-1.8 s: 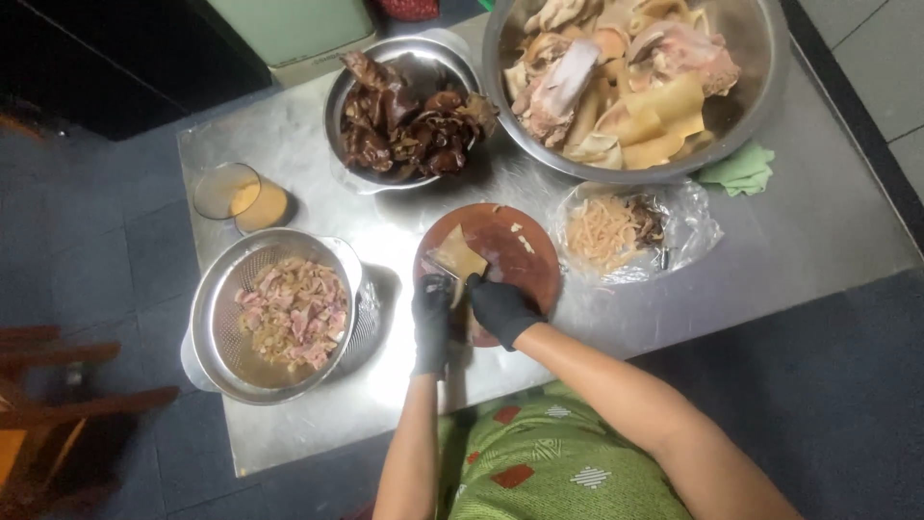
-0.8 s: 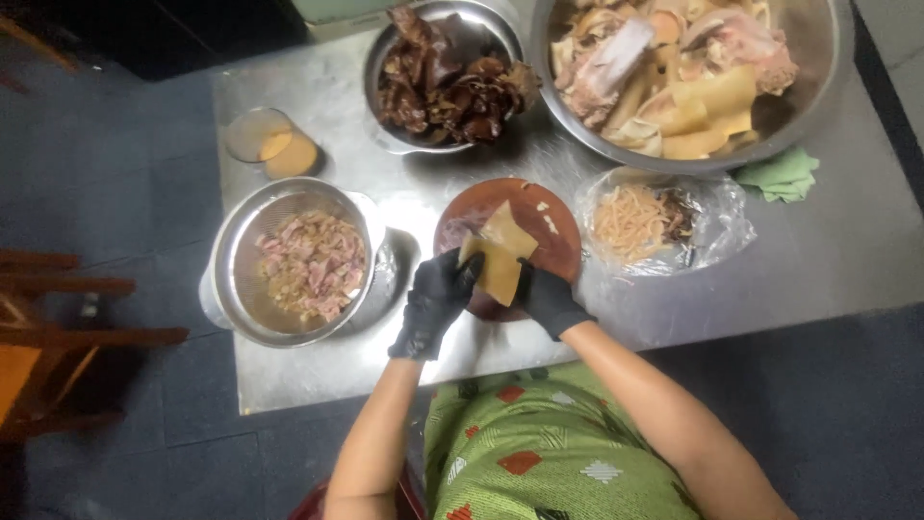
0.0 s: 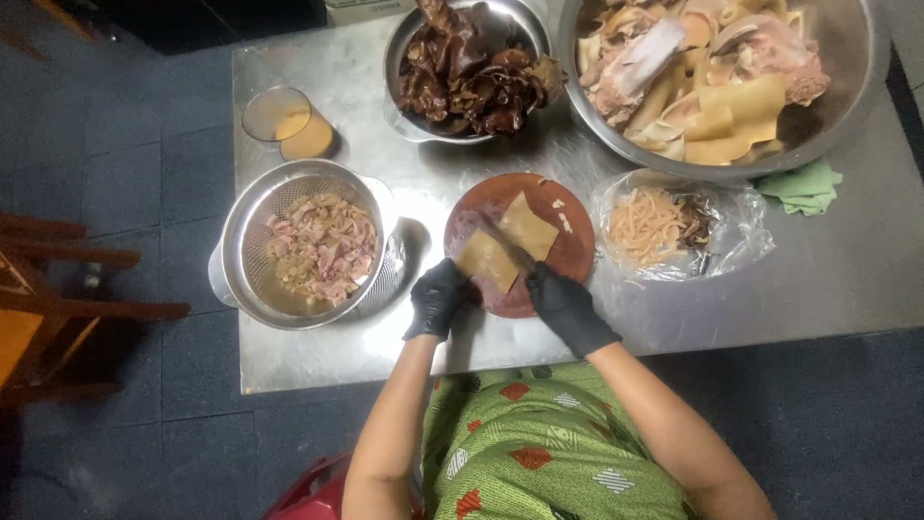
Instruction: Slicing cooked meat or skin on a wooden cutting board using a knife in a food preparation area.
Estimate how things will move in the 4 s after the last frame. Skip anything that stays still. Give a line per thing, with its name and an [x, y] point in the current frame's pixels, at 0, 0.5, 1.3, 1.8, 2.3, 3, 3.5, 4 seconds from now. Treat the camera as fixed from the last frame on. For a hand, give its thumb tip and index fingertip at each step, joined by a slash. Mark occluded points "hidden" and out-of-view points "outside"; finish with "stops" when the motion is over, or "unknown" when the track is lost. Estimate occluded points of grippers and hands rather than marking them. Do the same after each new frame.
kitchen knife with black handle: [513, 250] [483, 265] [467, 243] [527, 240] [487, 270] [519, 276] [506, 273] [498, 321]
rectangular piece of tan cooked skin: [491, 260] [492, 245] [492, 245] [506, 241] [501, 235] stops
narrow strip of cooked skin: hidden [463, 260] [424, 235] [484, 260] [472, 269] [492, 256] [474, 270] [472, 278]
left hand: [471, 290]/[455, 265] [458, 265]/[453, 266] [438, 241]/[422, 231] [476, 271]/[469, 262] [464, 289]/[459, 267] [495, 273]/[478, 252] [484, 289]/[471, 279] [472, 306]/[463, 287]
right hand: [527, 284]/[532, 267] [503, 294]/[504, 287] [489, 263]/[496, 246] [537, 271]/[546, 259] [505, 307]/[509, 288] [518, 299]/[521, 301] [518, 304]/[518, 271] [530, 355]/[522, 337]

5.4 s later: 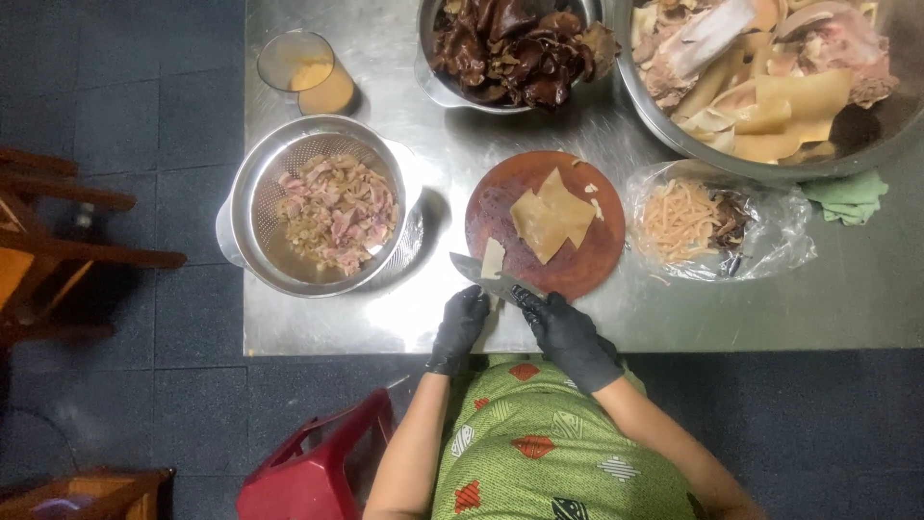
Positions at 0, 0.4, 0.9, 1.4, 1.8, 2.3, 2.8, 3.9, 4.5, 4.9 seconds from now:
kitchen knife with black handle: [504, 286] [517, 293] [516, 288] [526, 268] [550, 249] [724, 149] [695, 187] [581, 237] [514, 276] [514, 278]
narrow strip of cooked skin: [491, 272] [486, 288] [472, 290] [528, 320] [498, 253] [523, 265] [522, 265] [545, 247] hidden hidden
small white piece of fat: hidden [493, 264] [494, 270] [511, 258] [528, 236] [629, 195] [747, 146] stops
left hand: [493, 294]/[484, 285] [487, 299]/[483, 292] [465, 295]/[464, 287] [523, 333]/[517, 319] [496, 274]/[486, 248] [508, 264]/[505, 246] [505, 262]/[504, 249] [541, 247]/[531, 243] [492, 268]/[483, 253] [506, 263]/[490, 249]
right hand: [533, 322]/[527, 304] [546, 326]/[539, 310] [543, 322]/[540, 303] [541, 300]/[539, 290] [566, 284]/[566, 267] [700, 184]/[700, 181] [680, 227]/[687, 217] [586, 288]/[588, 262] [544, 326]/[534, 291] [544, 329]/[536, 297]

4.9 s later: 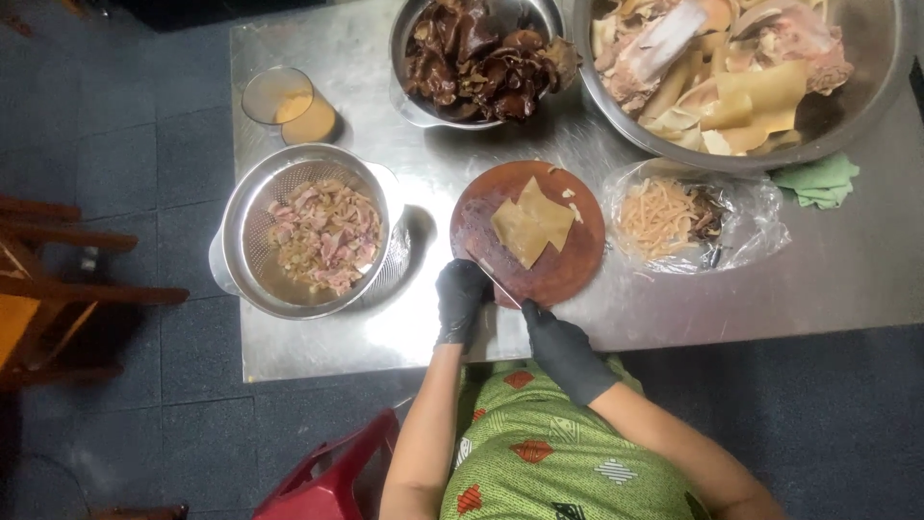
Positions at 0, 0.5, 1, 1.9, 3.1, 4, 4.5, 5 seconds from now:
kitchen knife with black handle: [502, 287] [503, 286] [597, 238] [565, 259] [496, 259] [518, 239] [503, 257] [497, 251]
narrow strip of cooked skin: hidden hidden [487, 237] [489, 245] [491, 254] [482, 252] [487, 253] [489, 257]
left hand: [495, 274]/[479, 262] [469, 268]/[469, 264] [494, 254]/[485, 230] [488, 267]/[479, 261] [490, 269]/[488, 261] [481, 258]/[471, 244] [485, 255]/[476, 242] [483, 257]/[483, 253]
right hand: [536, 336]/[526, 305] [538, 336]/[530, 296] [603, 271]/[602, 254] [582, 305]/[582, 283] [513, 284]/[522, 282] [533, 262]/[537, 256] [529, 290]/[528, 272] [516, 272]/[521, 270]

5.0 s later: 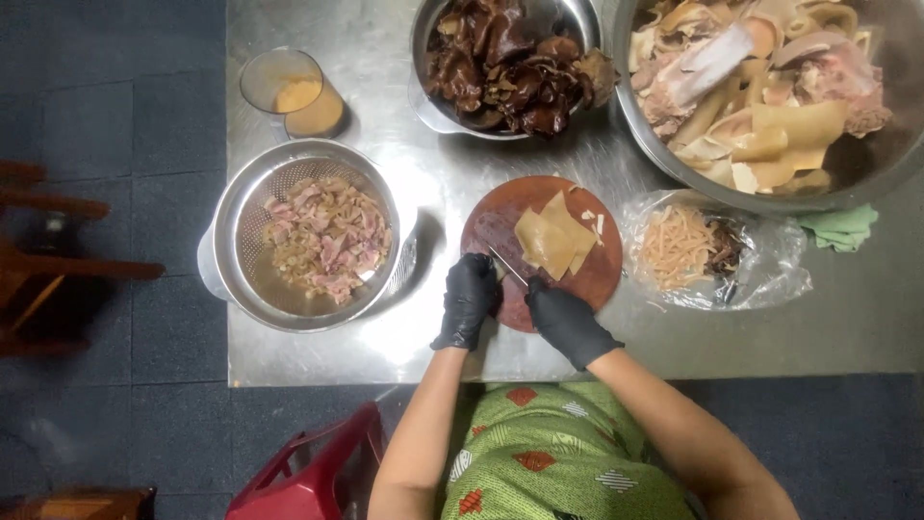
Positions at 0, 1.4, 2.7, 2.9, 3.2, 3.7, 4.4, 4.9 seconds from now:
kitchen knife with black handle: [510, 269] [500, 260] [499, 263] [489, 248] [498, 252] [507, 276] [507, 275] [510, 284]
narrow strip of cooked skin: [497, 269] [504, 273] [504, 281] [503, 279] [500, 275] [501, 283] stops
right hand: [529, 294]/[533, 289] [519, 297]/[525, 287] [520, 304]/[526, 285] [510, 289]/[513, 278] [513, 292]/[519, 277] [524, 316]/[532, 292] stops

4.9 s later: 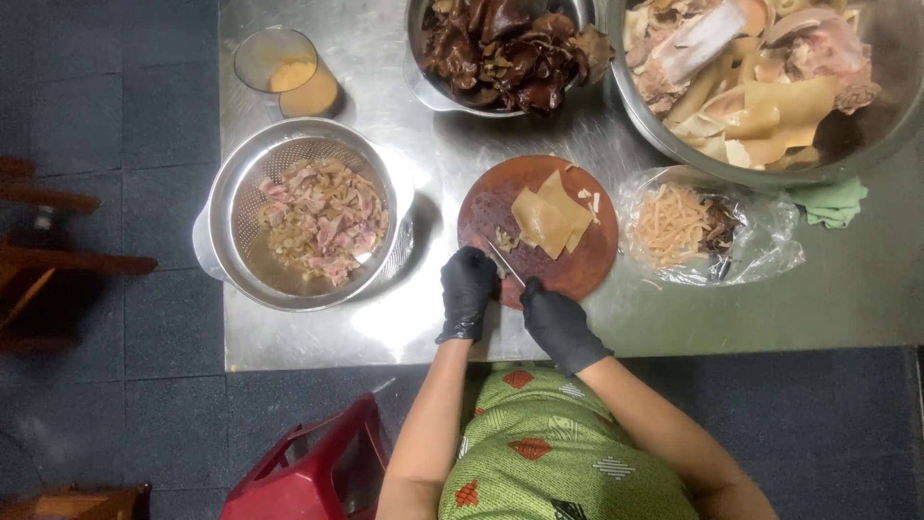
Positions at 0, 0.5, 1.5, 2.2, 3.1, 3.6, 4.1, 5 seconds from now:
kitchen knife with black handle: [508, 266] [504, 265] [488, 240] [489, 235] [507, 232] [485, 230] [524, 231] [516, 252]
narrow strip of cooked skin: [500, 269] [499, 271] [493, 253] [492, 254] [480, 241] [484, 241] [512, 241] [506, 266]
left hand: [488, 262]/[487, 261] [488, 261]/[490, 262] [488, 239]/[483, 237] [488, 236]/[478, 244] [481, 241]/[477, 239] [485, 246]/[476, 230] [506, 246]/[506, 236] [489, 256]/[488, 246]
right hand: [526, 299]/[533, 280] [526, 303]/[533, 282] [514, 273]/[517, 273] [509, 274]/[516, 271] [518, 271]/[522, 260] [504, 269]/[511, 259] [537, 265]/[546, 250] [535, 289]/[541, 274]

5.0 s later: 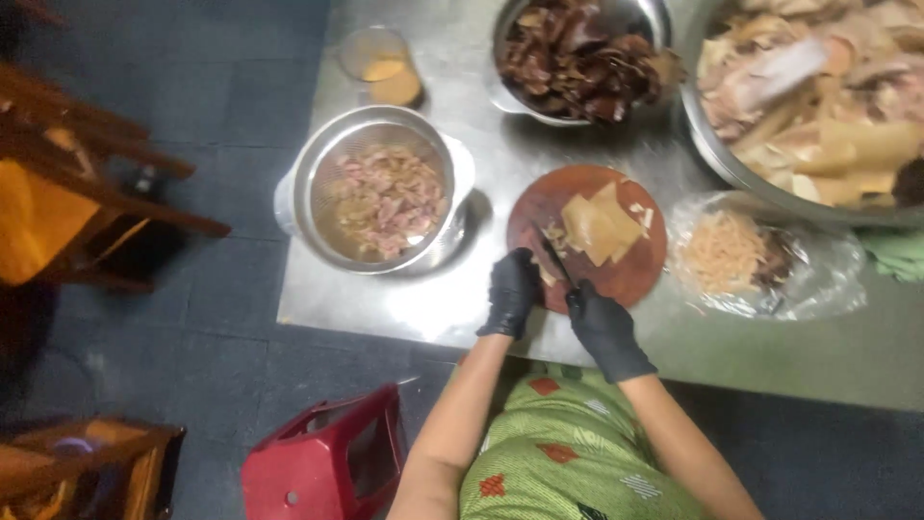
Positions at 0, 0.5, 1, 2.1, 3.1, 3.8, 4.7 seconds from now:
kitchen knife with black handle: [557, 261] [548, 273] [547, 269] [534, 220] [627, 247] stops
narrow strip of cooked skin: [546, 273] [545, 280] [545, 282] [552, 234] hidden [397, 175] hidden
left hand: [530, 260]/[531, 252] [533, 263]/[532, 258] [538, 263]/[536, 262] [540, 242]/[543, 247] [565, 249]/[561, 243] [424, 197]/[419, 175] [577, 228]/[572, 221]
right hand: [571, 299]/[579, 287] [565, 308]/[572, 293] [558, 308]/[566, 296] [556, 270]/[558, 254] [614, 269]/[609, 279] [619, 269]/[616, 280] [619, 270]/[616, 272]

